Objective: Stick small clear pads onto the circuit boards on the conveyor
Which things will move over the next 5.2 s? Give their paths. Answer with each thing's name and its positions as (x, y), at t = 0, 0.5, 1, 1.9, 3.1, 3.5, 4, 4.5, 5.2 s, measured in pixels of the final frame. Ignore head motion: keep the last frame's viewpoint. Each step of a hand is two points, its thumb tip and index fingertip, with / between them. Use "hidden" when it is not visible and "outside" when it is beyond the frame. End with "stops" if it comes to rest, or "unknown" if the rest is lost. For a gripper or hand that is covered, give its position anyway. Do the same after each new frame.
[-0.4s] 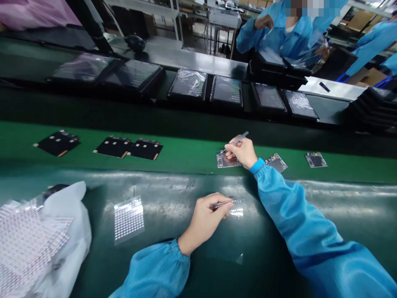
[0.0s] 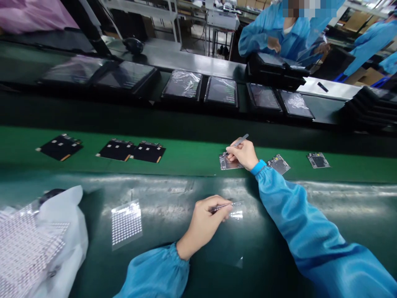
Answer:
metal tweezers: (237, 144) (241, 148) (246, 149) (248, 155) (167, 157) (148, 138) (200, 158) (220, 157) (252, 155)
clear backing sheet with a row of pads: (230, 214) (230, 214) (230, 213) (228, 216) (183, 234) (183, 236) (177, 238) (188, 230) (223, 209)
black-backed circuit board: (149, 152) (149, 152) (149, 152) (149, 152) (149, 152) (149, 152) (149, 152) (218, 167) (236, 164)
black-backed circuit board: (117, 150) (117, 150) (117, 150) (117, 150) (156, 155) (178, 159) (199, 162) stops
left hand: (230, 208)/(233, 209) (230, 208)/(233, 210) (230, 207)/(232, 209) (231, 209)/(233, 211) (185, 226)/(188, 226) (184, 228)/(188, 227) (177, 229)/(180, 232) (188, 222)/(191, 224) (223, 201)/(224, 203)
right hand: (224, 148)/(232, 148) (229, 152)/(236, 151) (234, 152)/(241, 152) (254, 160)/(241, 156) (168, 163)/(166, 146) (144, 151)/(143, 141) (202, 168)/(188, 152) (220, 167)/(226, 154) (246, 160)/(242, 156)

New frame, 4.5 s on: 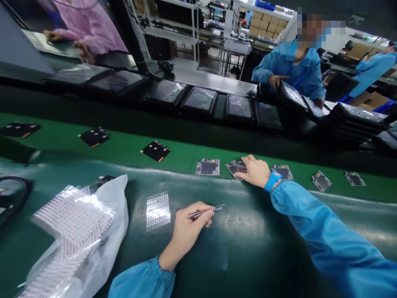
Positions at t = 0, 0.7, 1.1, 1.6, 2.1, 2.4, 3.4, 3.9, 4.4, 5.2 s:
metal tweezers: (236, 161) (264, 162) (281, 179) (271, 185) (272, 184) (281, 161) (275, 160) (287, 163) (267, 182) (268, 182)
clear backing sheet with a row of pads: (212, 218) (240, 205) (245, 200) stops
black-backed circuit board: (237, 168) (305, 171) stops
left hand: (212, 211)/(214, 214) (240, 198)/(240, 200) (246, 194)/(245, 196) stops
right hand: (235, 171)/(240, 160) (260, 165)/(255, 162) (273, 181)/(269, 181) (260, 188)/(260, 193) (261, 187)/(261, 187) (269, 163)/(272, 164) (266, 161)/(270, 162) (271, 166)/(274, 167) (256, 187)/(257, 187) (255, 186)/(257, 187)

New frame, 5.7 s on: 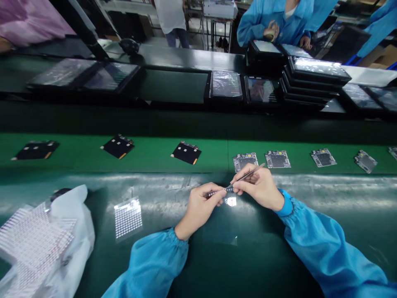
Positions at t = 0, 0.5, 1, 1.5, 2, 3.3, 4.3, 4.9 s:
metal tweezers: (247, 175) (261, 148) (265, 149) (268, 152) (277, 148) (161, 146) (230, 178) (239, 182)
clear backing sheet with a row of pads: (225, 199) (225, 198) (225, 197) (225, 196) (224, 197) (173, 226) (212, 201) (212, 202)
black-backed circuit board: (186, 153) (186, 153) (186, 153) (186, 153) (186, 153) (145, 151) (246, 152) (246, 152)
left hand: (225, 193)/(226, 195) (224, 191)/(225, 194) (224, 191)/(225, 194) (224, 191)/(224, 194) (224, 191)/(224, 195) (171, 220)/(174, 223) (212, 194)/(213, 198) (214, 193)/(215, 198)
right hand: (231, 185)/(236, 184) (249, 152)/(254, 152) (253, 152)/(257, 151) (257, 153)/(261, 154) (266, 149)/(266, 151) (163, 153)/(166, 137) (224, 187)/(228, 176) (223, 190)/(226, 185)

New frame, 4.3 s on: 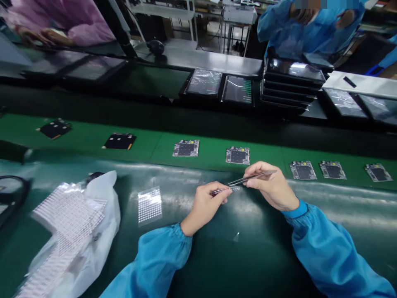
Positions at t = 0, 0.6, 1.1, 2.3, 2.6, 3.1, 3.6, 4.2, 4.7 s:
metal tweezers: (251, 177) (260, 182) (256, 181) (269, 143) (272, 145) (277, 153) (252, 177) (250, 171) (240, 138)
right hand: (246, 185)/(249, 175) (243, 188)/(245, 183) (241, 185)/(241, 185) (256, 143)/(261, 146) (260, 146)/(264, 147) (261, 155)/(265, 156) (236, 184)/(240, 183) (238, 172)/(243, 173) (229, 141)/(234, 141)

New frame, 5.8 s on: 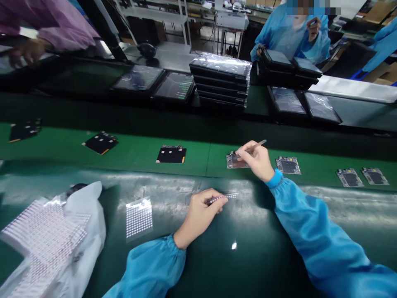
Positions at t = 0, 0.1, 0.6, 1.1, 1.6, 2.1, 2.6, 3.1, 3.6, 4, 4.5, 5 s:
metal tweezers: (251, 149) (245, 162) (240, 193) (251, 177) (241, 182) (243, 177) (223, 151) (232, 145) (205, 140) (203, 142) (205, 145) (208, 148)
clear backing sheet with a row of pads: (224, 206) (224, 206) (223, 204) (224, 205) (223, 205) (223, 206) (205, 215) (201, 168) (180, 202) (191, 205) stops
black-backed circuit board: (171, 154) (171, 154) (171, 154) (171, 154) (171, 154) (171, 154) (171, 154) (199, 156) (181, 165) stops
left hand: (225, 198)/(224, 205) (225, 199)/(224, 204) (224, 199)/(224, 194) (223, 197)/(224, 197) (223, 198)/(224, 197) (222, 199)/(224, 198) (198, 207)/(201, 205) (201, 162)/(200, 162) (175, 194)/(177, 192) (187, 200)/(189, 197) stops
right hand: (237, 152)/(239, 155) (239, 165)/(237, 170) (233, 196)/(230, 198) (243, 178)/(237, 184) (230, 189)/(233, 188) (230, 183)/(234, 182) (210, 155)/(215, 155) (224, 141)/(228, 145) (188, 143)/(197, 145) (191, 150)/(200, 145) (194, 151)/(203, 147) (197, 154)/(205, 151)

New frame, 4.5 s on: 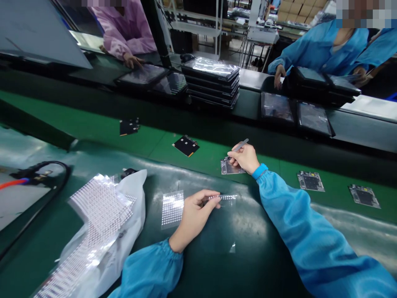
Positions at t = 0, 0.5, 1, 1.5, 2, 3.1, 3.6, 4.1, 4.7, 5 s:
metal tweezers: (236, 149) (242, 153) (236, 180) (236, 179) (236, 179) (234, 141) (225, 159) (208, 149) (214, 153) (217, 153)
clear backing sheet with a row of pads: (222, 204) (221, 203) (221, 205) (221, 205) (222, 205) hidden (221, 213) stops
black-backed circuit board: (186, 146) (186, 146) (186, 146) (186, 146) (186, 146) (226, 142) (201, 160) (196, 164) stops
right hand: (225, 153)/(234, 151) (231, 157)/(237, 155) (222, 189)/(229, 186) (220, 192)/(229, 187) (223, 187)/(231, 183) (225, 136)/(228, 141) (218, 156)/(222, 158) (197, 157)/(203, 154) (202, 160)/(209, 157) (207, 161)/(213, 158)

